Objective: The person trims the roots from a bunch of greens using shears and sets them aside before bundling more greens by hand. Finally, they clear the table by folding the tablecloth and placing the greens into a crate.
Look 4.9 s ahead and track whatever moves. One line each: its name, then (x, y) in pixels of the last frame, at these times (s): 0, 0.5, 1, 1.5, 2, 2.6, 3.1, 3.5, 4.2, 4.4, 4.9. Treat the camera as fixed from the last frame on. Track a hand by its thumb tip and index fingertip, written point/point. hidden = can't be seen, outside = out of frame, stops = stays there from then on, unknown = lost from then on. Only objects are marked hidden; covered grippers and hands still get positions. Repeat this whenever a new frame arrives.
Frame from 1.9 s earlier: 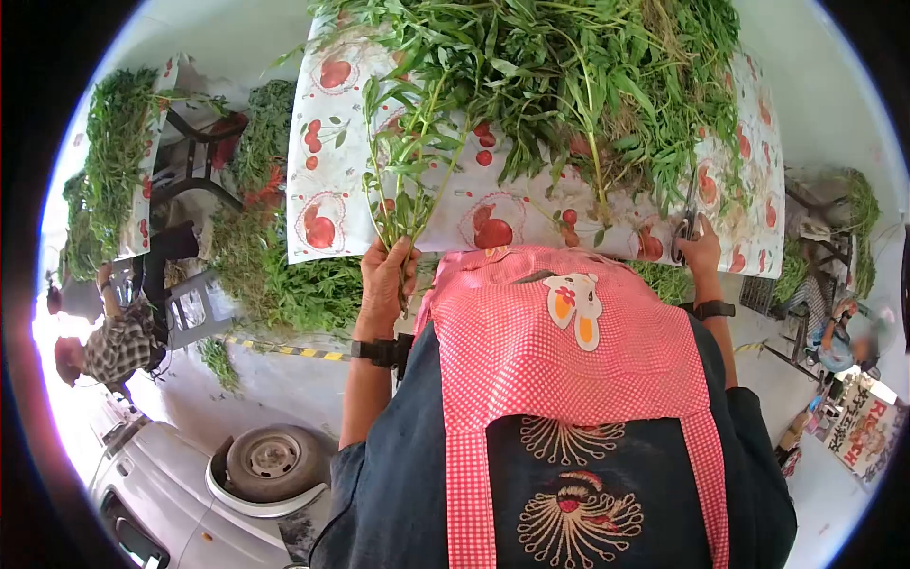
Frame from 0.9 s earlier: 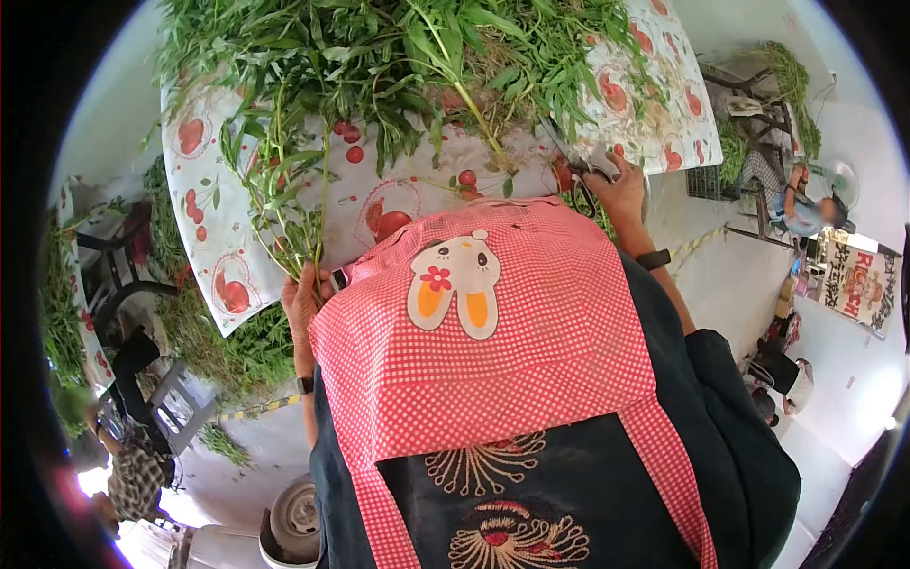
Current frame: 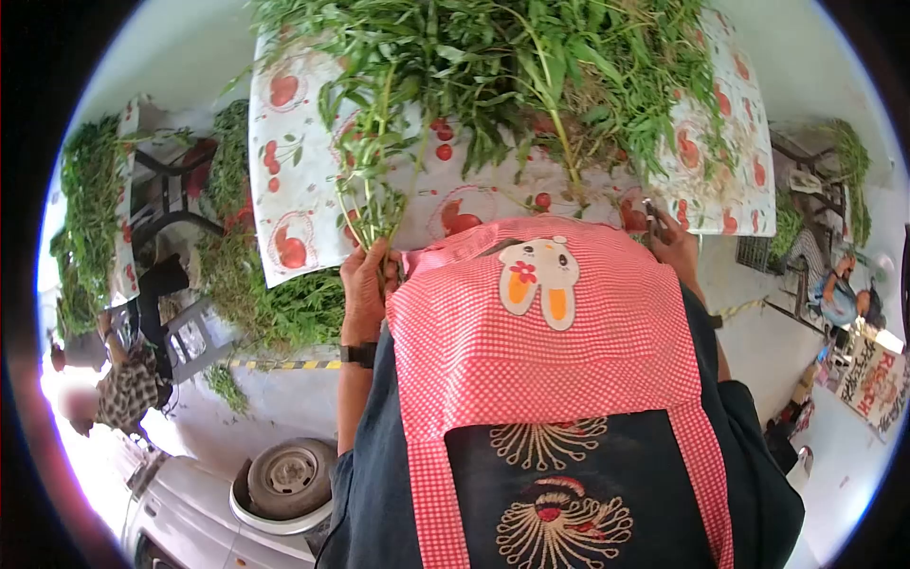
metal shears: (654, 220) (518, 197) (506, 185) (501, 180) (503, 174) (507, 178) (503, 173) (504, 176) (541, 186) (547, 180) (588, 188)
bunch of leafy greens: (370, 182) (376, 184) (378, 183) (380, 180) (381, 179) (383, 177) (396, 183) (402, 184) (363, 181) (370, 179) (393, 195)
left hand: (377, 237)/(387, 250) (380, 248)/(386, 257) (378, 248)/(384, 258) (374, 246)/(380, 252) (375, 248)/(381, 256) (376, 249)/(377, 259) (375, 243)/(380, 259) (386, 245)/(389, 261) (348, 251)/(361, 259) (358, 252)/(370, 262) (386, 267)/(395, 277)
right hand: (644, 234)/(658, 208) (514, 217)/(509, 197) (506, 204)/(499, 196) (517, 210)/(496, 179) (518, 195)/(501, 185) (519, 194)/(504, 191) (516, 196)/(492, 174) (507, 194)/(487, 181) (561, 211)/(557, 184) (570, 201)/(566, 169) (399, 123)/(422, 137)

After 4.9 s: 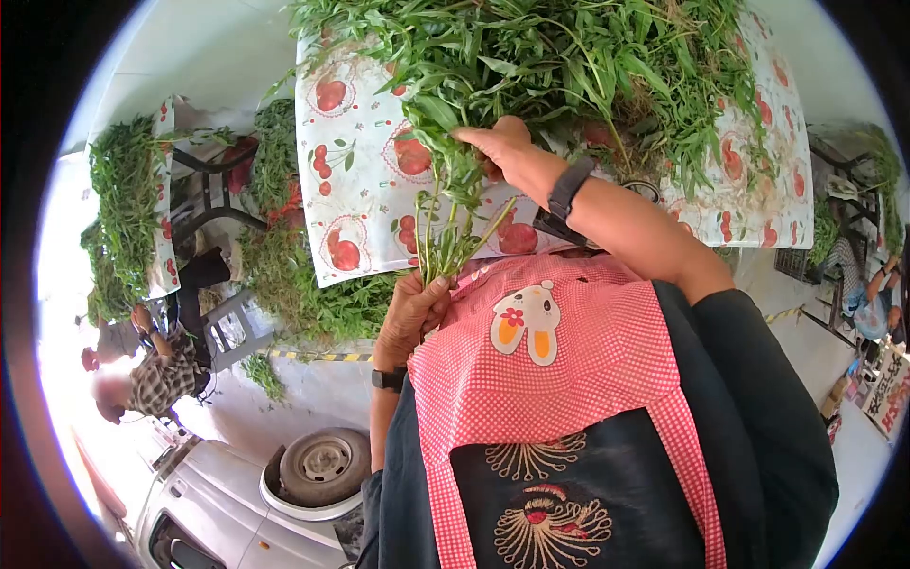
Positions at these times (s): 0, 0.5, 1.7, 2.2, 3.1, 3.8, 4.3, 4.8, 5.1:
metal shears: (637, 192) (637, 192) (637, 192) (637, 192) (600, 199) (606, 189) (616, 193) (582, 157) (593, 162)
bunch of leafy greens: (449, 206) (329, 191) (435, 153) (493, 140) (443, 180) (452, 199) (457, 193) (463, 202) (455, 205)
thick leafy stalk: (601, 92) (601, 92) (566, 41) (546, 91) (494, 127) (505, 149) (503, 158) (510, 172) (508, 176)
left hand: (442, 276)/(450, 286) (384, 239)/(397, 238) (473, 204)/(489, 227) (539, 189)/(552, 199) (484, 245)/(487, 252) (496, 264)/(497, 269) (497, 265)/(496, 270) (500, 273)/(501, 272) (494, 275)/(494, 276)
right hand: (453, 133)/(477, 148) (476, 166)/(485, 171) (647, 125)/(641, 122) (577, 176)/(560, 173) (633, 215)/(625, 187) (644, 218)/(624, 182) (632, 215)/(614, 184) (590, 170)/(573, 161) (598, 176)/(586, 171)

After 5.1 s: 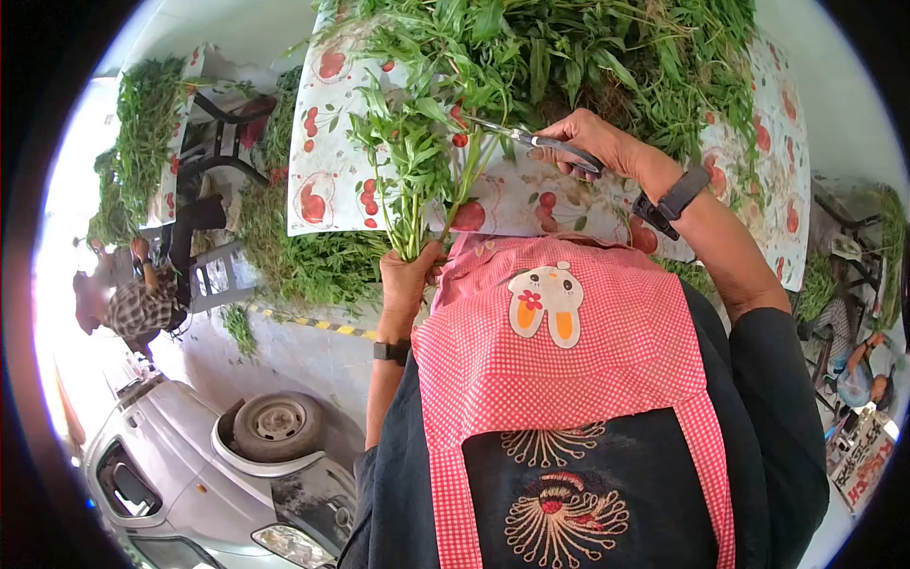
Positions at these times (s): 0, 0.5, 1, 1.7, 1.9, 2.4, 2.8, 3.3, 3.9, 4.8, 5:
metal shears: (540, 142) (561, 158) (541, 143) (611, 179) (612, 187) (611, 186) (612, 183) (609, 176) (609, 179) hidden hidden
bunch of leafy greens: (409, 171) (401, 169) (411, 177) (349, 177) (351, 167) (332, 153) (316, 108) (385, 67) (351, 153) (443, 158) (396, 178)
thick leafy stalk: (468, 154) (456, 158) (464, 166) (381, 138) hidden hidden hidden hidden hidden hidden hidden
left hand: (434, 242)/(436, 244) (423, 247)/(424, 249) (432, 254)/(433, 257) (384, 250)/(385, 249) (376, 236)/(385, 237) (340, 225)/(355, 210) (378, 116)/(383, 116) (466, 60)/(466, 64) (375, 189)/(387, 190) (494, 222)/(487, 214) (477, 243)/(478, 239)
right hand: (542, 155)/(535, 152) (565, 177)/(544, 165) (546, 166)/(527, 152) (624, 199)/(616, 174) (629, 208)/(620, 176) (629, 209)/(621, 176) (630, 208)/(622, 175) (625, 204)/(624, 177) (626, 210)/(623, 178) (434, 196)/(427, 184) (393, 220)/(389, 207)

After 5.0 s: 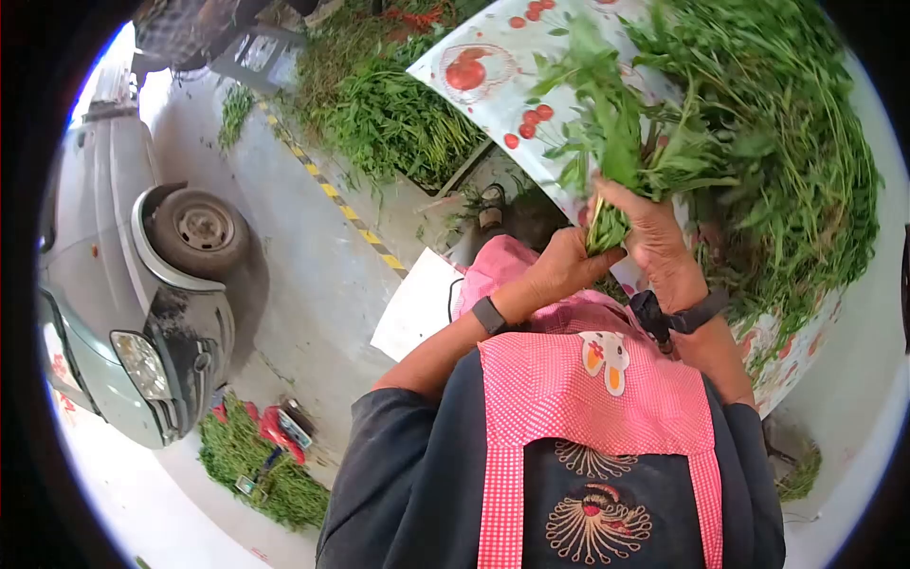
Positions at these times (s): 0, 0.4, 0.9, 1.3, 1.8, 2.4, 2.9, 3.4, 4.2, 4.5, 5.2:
bunch of leafy greens: (619, 149) (385, 163) (316, 168) (334, 152) (373, 132) (369, 127) (376, 125) (361, 98) (378, 93) (369, 84) hidden
left hand: (615, 261)/(616, 257) (437, 191)/(444, 196) (351, 169)/(359, 178) (371, 152)/(371, 156) (409, 137)/(399, 151) (401, 134)/(394, 140) (406, 141)/(399, 140) (400, 107)/(387, 108) (411, 97)/(393, 102) (403, 90)/(392, 97) (521, 78)/(491, 38)
right hand: (601, 186)/(594, 165) (402, 201)/(398, 142) (482, 81)/(487, 49) (485, 79)/(486, 49) (483, 76)/(499, 50) (494, 78)/(507, 52) (495, 78)/(503, 51) (491, 78)/(501, 56) (493, 81)/(501, 62) (489, 73)/(487, 50) (618, 236)/(637, 199)

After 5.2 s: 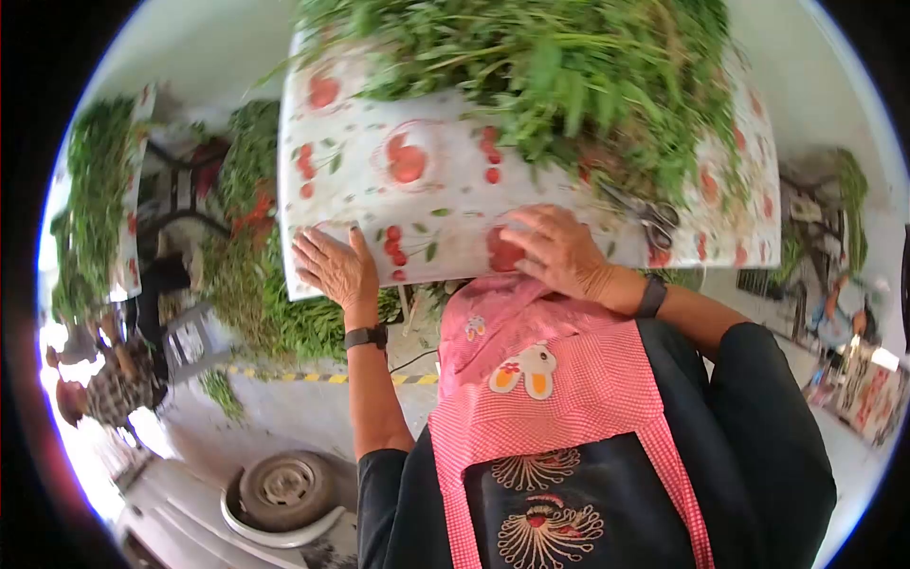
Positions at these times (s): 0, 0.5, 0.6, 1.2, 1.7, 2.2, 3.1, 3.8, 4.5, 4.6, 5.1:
long thin branching stalk: hidden hidden hidden hidden (542, 106) (532, 171) (532, 171) (532, 171) (532, 171) (532, 171) (523, 187)
clump of greens with roots: hidden hidden hidden outside outside outside (569, 53) (572, 106) stops
left hand: (355, 230)/(308, 229) (501, 195)/(466, 169) (500, 196)/(467, 170) (500, 197)/(467, 169) (502, 196)/(469, 166) (501, 198)/(465, 172) (505, 194)/(467, 172) (502, 195)/(466, 168) (503, 200)/(467, 171) (504, 199)/(466, 171) (516, 220)/(484, 187)
right hand: (528, 267)/(510, 234) (668, 242)/(664, 214) (686, 242)/(684, 214) (704, 115)/(710, 92) (611, 175)/(618, 168) (673, 30)/outside (630, 106)/(620, 65) (647, 78)/(655, 46) (650, 276)/(645, 271) (654, 275)/(650, 262) (621, 224)/(623, 216)

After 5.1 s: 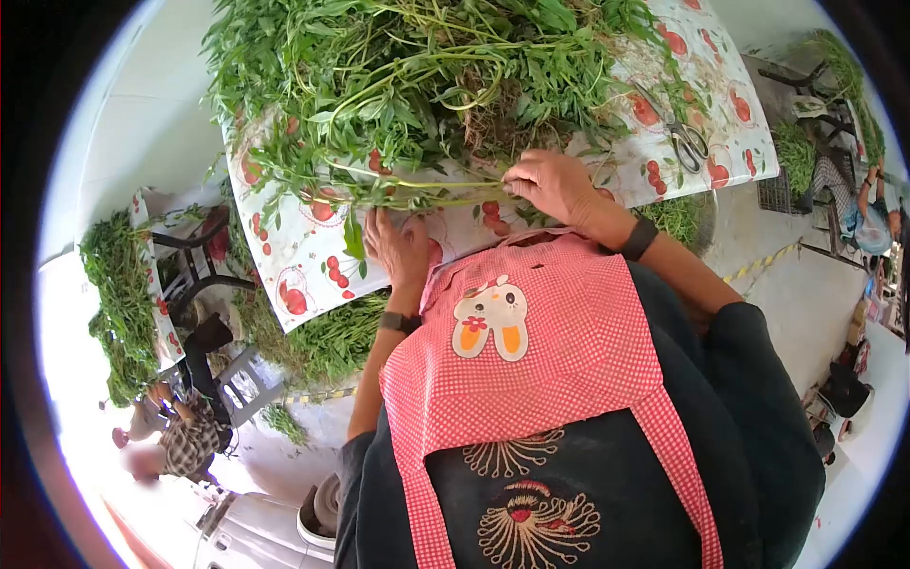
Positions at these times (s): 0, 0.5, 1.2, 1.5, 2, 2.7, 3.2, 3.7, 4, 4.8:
metal shears: (678, 132) (678, 132) (672, 134) (676, 134) (644, 173) (537, 210) (527, 212) (526, 220) (534, 214) (566, 201)
long thin branching stalk: (405, 192) (404, 204) (391, 215) (387, 199) (384, 195) (383, 194) (379, 196) (380, 208) (353, 214) (385, 214)
left hand: (417, 221)/(379, 203) (426, 216)/(437, 205) (397, 203)/(406, 209) (408, 185)/(419, 186) (410, 181)/(424, 181) (410, 181)/(426, 181) (416, 184)/(439, 184) (416, 193)/(437, 191) (359, 215)/(384, 212) (422, 211)/(431, 205)
right hand: (508, 191)/(513, 181) (489, 205)/(484, 195) (675, 163)/(687, 129) (677, 157)/(683, 129) (639, 201)/(639, 160) (558, 227)/(538, 197) (551, 228)/(528, 193) (546, 236)/(525, 205) (553, 235)/(534, 206) (575, 215)/(557, 203)

